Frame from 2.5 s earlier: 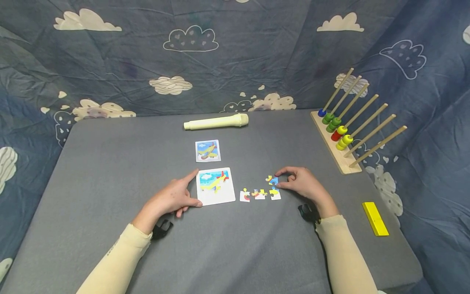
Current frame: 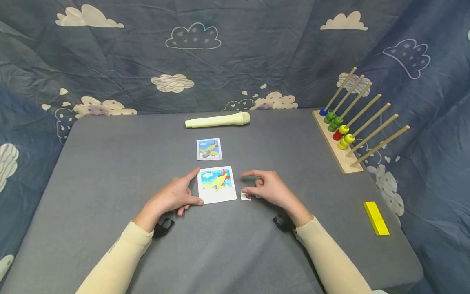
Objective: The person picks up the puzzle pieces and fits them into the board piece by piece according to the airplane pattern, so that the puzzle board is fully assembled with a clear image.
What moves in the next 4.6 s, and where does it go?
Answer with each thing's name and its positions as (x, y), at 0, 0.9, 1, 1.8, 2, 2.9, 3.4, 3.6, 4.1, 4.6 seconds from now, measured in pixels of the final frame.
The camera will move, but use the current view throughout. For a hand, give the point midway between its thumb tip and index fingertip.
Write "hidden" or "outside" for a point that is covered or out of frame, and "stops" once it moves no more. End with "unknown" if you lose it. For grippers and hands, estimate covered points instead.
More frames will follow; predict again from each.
white and red corner puzzle piece: (245, 196) (246, 195) (246, 195) (246, 195) (246, 195) (217, 194) (208, 194) stops
right hand: (248, 183) (255, 196) (255, 196) (255, 195) (254, 195) (229, 192) (217, 194) stops

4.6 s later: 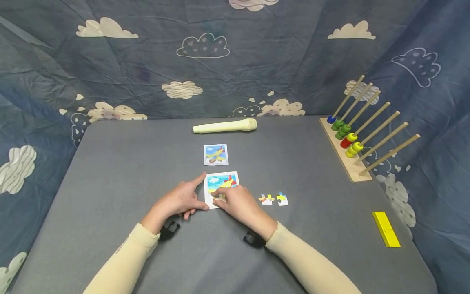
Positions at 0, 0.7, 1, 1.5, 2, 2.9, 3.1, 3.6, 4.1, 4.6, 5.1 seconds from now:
white, red and yellow edge puzzle piece: (267, 199) (267, 199) (267, 199) (266, 199) (266, 199) (265, 198) (246, 195) (225, 197) stops
right hand: (220, 198) (258, 186) (275, 193) (276, 197) (276, 198) (274, 198) (256, 195) (235, 197) (232, 197) (229, 198) (234, 196)

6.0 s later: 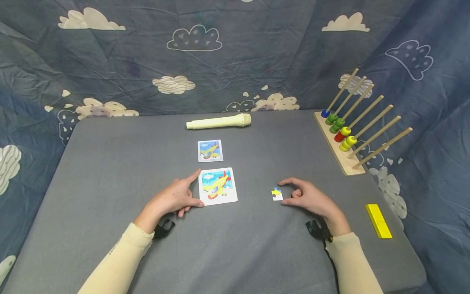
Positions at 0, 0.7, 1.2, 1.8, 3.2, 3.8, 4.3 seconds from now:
white, yellow and blue corner puzzle piece: (277, 195) (277, 195) (277, 195) (261, 193) (229, 192) stops
right hand: (286, 192) (286, 193) (287, 195) (270, 194) (234, 193) stops

